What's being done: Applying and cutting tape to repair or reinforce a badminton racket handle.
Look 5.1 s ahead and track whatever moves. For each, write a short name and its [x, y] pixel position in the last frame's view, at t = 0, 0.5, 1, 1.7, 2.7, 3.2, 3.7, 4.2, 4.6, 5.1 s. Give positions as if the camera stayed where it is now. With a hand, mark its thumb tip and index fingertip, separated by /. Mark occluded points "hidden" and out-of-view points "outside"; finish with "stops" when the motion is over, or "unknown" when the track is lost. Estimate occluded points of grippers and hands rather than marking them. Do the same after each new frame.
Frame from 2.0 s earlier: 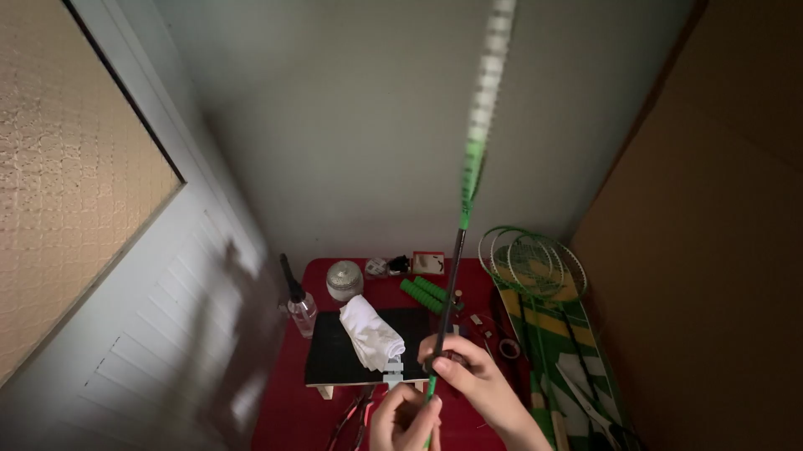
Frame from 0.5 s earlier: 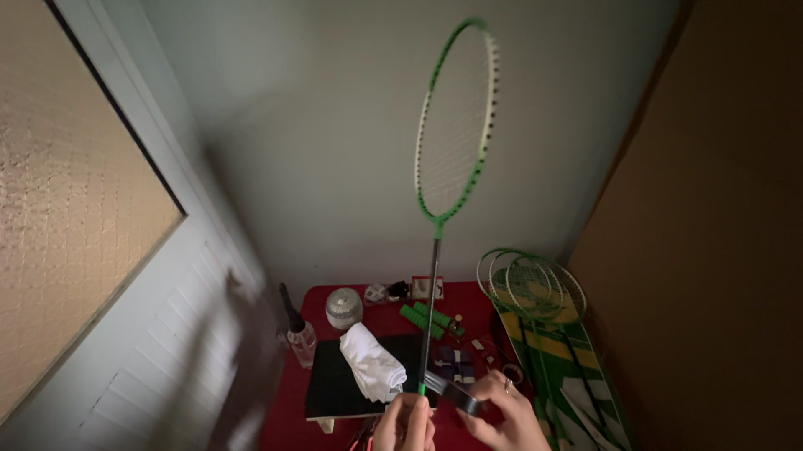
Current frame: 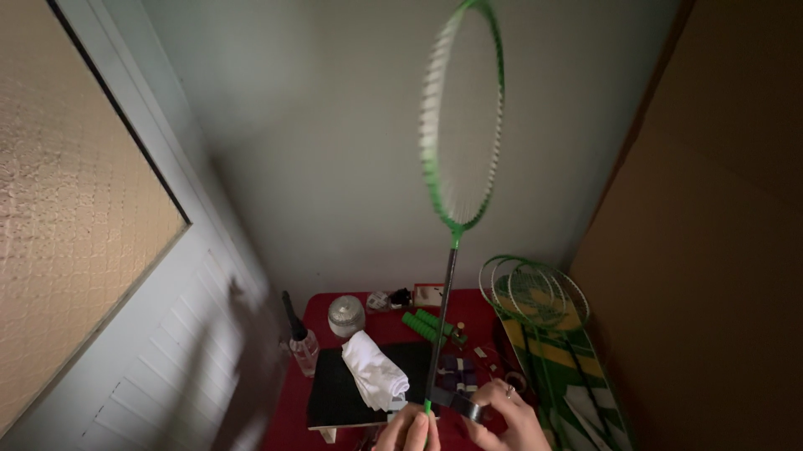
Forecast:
green and white badminton racket: [454, 246] [392, 256] [427, 257] [468, 253] [436, 267] [485, 273] [512, 274] [493, 266] [499, 258] [486, 254]
black tape roll: [472, 410] [464, 408] [470, 407] [467, 404] [459, 410] [438, 411] [435, 398] [454, 423] [471, 434] [463, 419]
left hand: [432, 416]/[422, 413] [416, 408]/[431, 421] [437, 414]/[425, 421] [442, 416]/[445, 423] [432, 400]/[427, 411] [433, 408]/[432, 424] [434, 434]/[416, 448] [433, 439]/[428, 446] outside [439, 442]/[434, 450]
right hand: [466, 422]/[475, 409] [462, 421]/[468, 401] [466, 419]/[471, 398] [463, 418]/[467, 406] [454, 428]/[456, 404] [470, 394]/[456, 374] [465, 357]/[453, 357] [449, 409]/[434, 391] [463, 414]/[443, 408] [456, 409]/[441, 402]

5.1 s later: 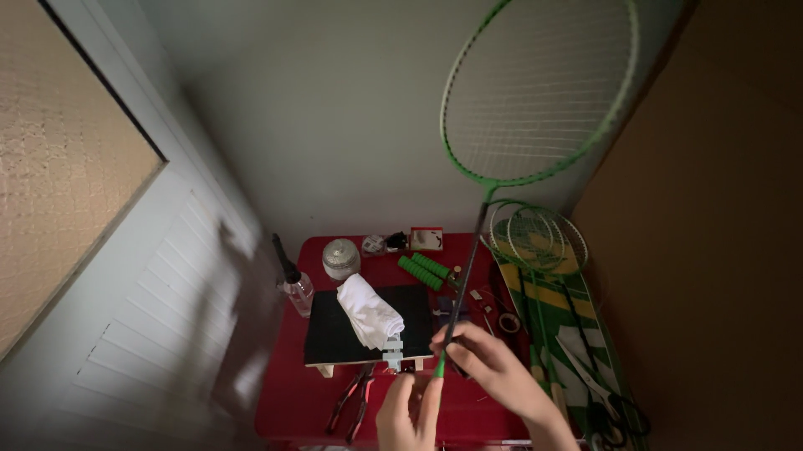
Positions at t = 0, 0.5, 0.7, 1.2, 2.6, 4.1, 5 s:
green and white badminton racket: [487, 198] [510, 202] [508, 197] [501, 177] [484, 171] [483, 188] [477, 171]
black tape roll: [458, 360] [459, 346] [458, 342] [452, 354] [450, 341] [443, 352] [452, 351]
left hand: [434, 380]/[429, 387] [433, 393]/[415, 374] [439, 400]/[429, 371] [445, 417]/[461, 416] [455, 401]/[458, 414] [436, 398]/[461, 426] [415, 376]/[440, 417]
right hand: [452, 350]/[436, 344] [448, 354]/[437, 337] [457, 352]/[441, 332] [468, 355]/[449, 345] [468, 339]/[445, 331] [466, 343]/[441, 347] [466, 350]/[446, 332]

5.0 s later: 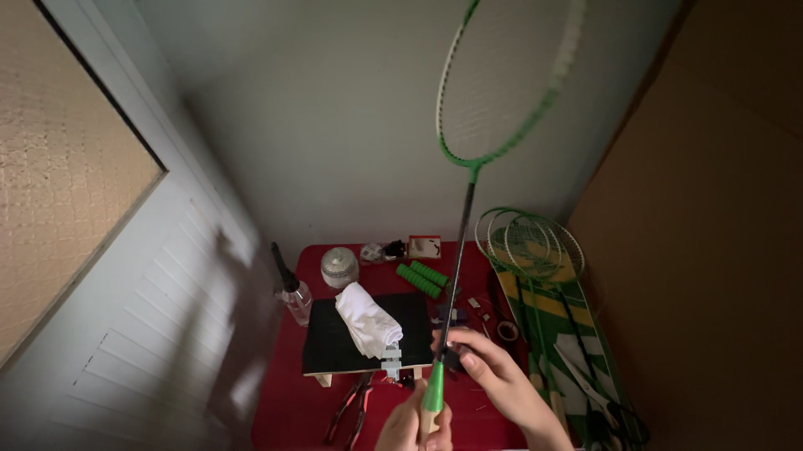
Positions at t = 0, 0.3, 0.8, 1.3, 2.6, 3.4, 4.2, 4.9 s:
green and white badminton racket: [473, 179] [467, 191] [491, 177] [490, 174] [498, 175] [487, 177] [477, 199] [500, 206]
black tape roll: [450, 357] [455, 347] [466, 348] [465, 352] [451, 357] [452, 349] stops
left hand: [414, 382]/[439, 423] [426, 381]/[461, 403] [447, 404]/[457, 406] [438, 402]/[473, 409] [430, 404]/[461, 409] [441, 389]/[439, 392] [428, 389]/[423, 391] [423, 378]/[415, 377]
right hand: [464, 356]/[444, 338] [464, 345]/[444, 331] [476, 339]/[453, 324] [470, 351]/[451, 343] [471, 358]/[453, 364] [444, 355]/[434, 343] [438, 355]/[442, 336] [440, 360]/[436, 356]

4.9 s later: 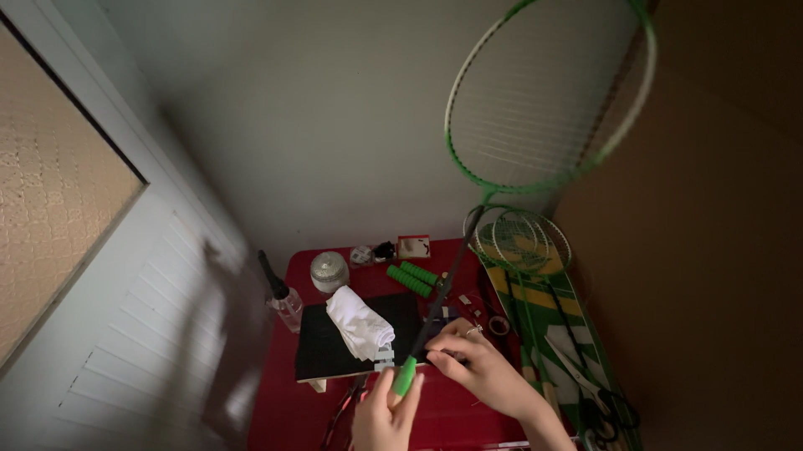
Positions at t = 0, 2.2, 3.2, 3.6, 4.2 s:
green and white badminton racket: [486, 203] [476, 248] [519, 272] [498, 287] [487, 285]
black tape roll: [445, 345] [426, 358] [417, 349] [407, 347] [406, 346]
large black-handled scissors: [587, 388] hidden [486, 327] [467, 323] [458, 325]
left hand: [416, 380]/[409, 380] [415, 373]/[407, 384] [410, 350]/[392, 358] [395, 352]/[382, 358] [386, 352]/[381, 354]

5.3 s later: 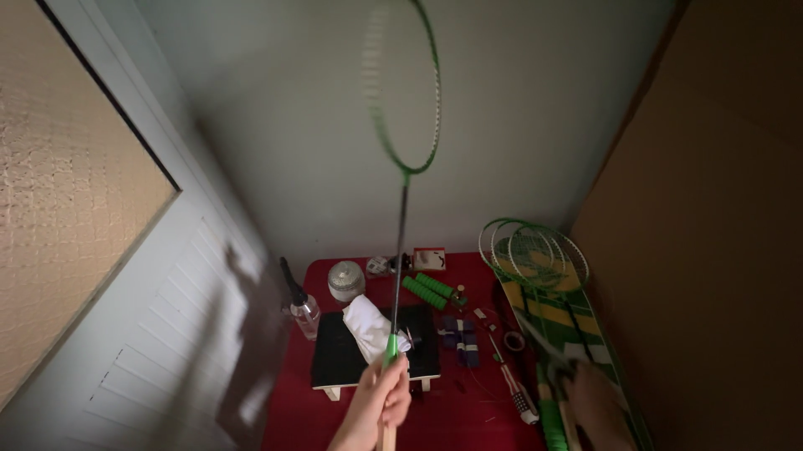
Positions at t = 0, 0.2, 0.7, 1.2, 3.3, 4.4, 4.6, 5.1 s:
green and white badminton racket: [406, 183] [386, 175] [438, 175] [388, 187] [402, 198] [428, 200] [438, 203] [419, 200]
large black-handled scissors: [561, 360] [574, 379] stops
left hand: [402, 358]/[402, 375] [412, 371]/[413, 389] [447, 380]/[440, 393] [427, 382]/[419, 360] [434, 421]/[437, 434] [447, 401]/[451, 395] [450, 403]/[448, 400] [443, 398]/[443, 401]
right hand: [563, 379]/[575, 378] [574, 402]/[589, 396] [504, 353]/[502, 340] [420, 351]/[409, 345] [428, 374]/[416, 377] [434, 376]/[427, 375] [433, 375]/[428, 382] [435, 368]/[431, 370]

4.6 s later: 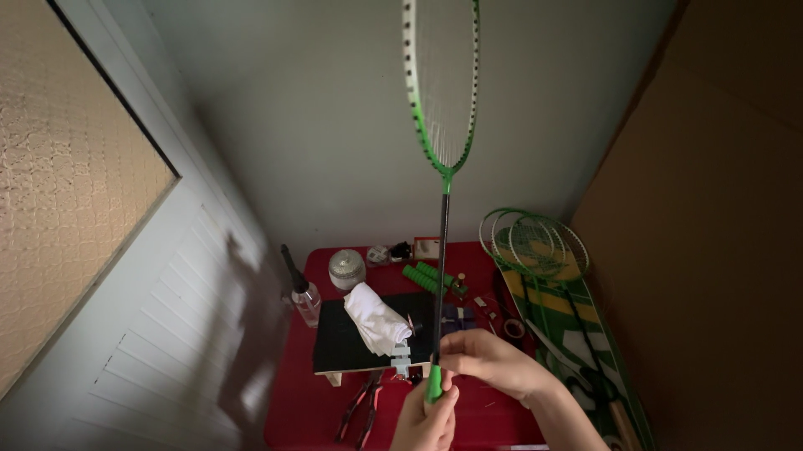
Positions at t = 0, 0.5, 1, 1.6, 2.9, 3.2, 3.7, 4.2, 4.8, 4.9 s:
green and white badminton racket: [447, 190] [427, 188] [424, 193] [419, 183] [413, 175] [420, 177] [425, 180] [438, 184] [427, 179] [425, 179]
left hand: [456, 390]/[454, 387] [449, 385]/[448, 387] [447, 376]/[450, 371] [442, 367]/[447, 359] [447, 377]/[447, 383] [448, 379]/[445, 393] [457, 386]/[457, 394] [460, 381]/[457, 392] [456, 398]/[454, 417] [456, 398]/[453, 417]
right hand: [440, 362]/[434, 368] [441, 355]/[438, 357] [437, 342]/[430, 350] [437, 346]/[434, 338] [439, 348]/[432, 345] [439, 351]/[433, 352] [439, 347]/[426, 353] [438, 345]/[439, 355] [454, 351]/[436, 362] [447, 360]/[437, 365]

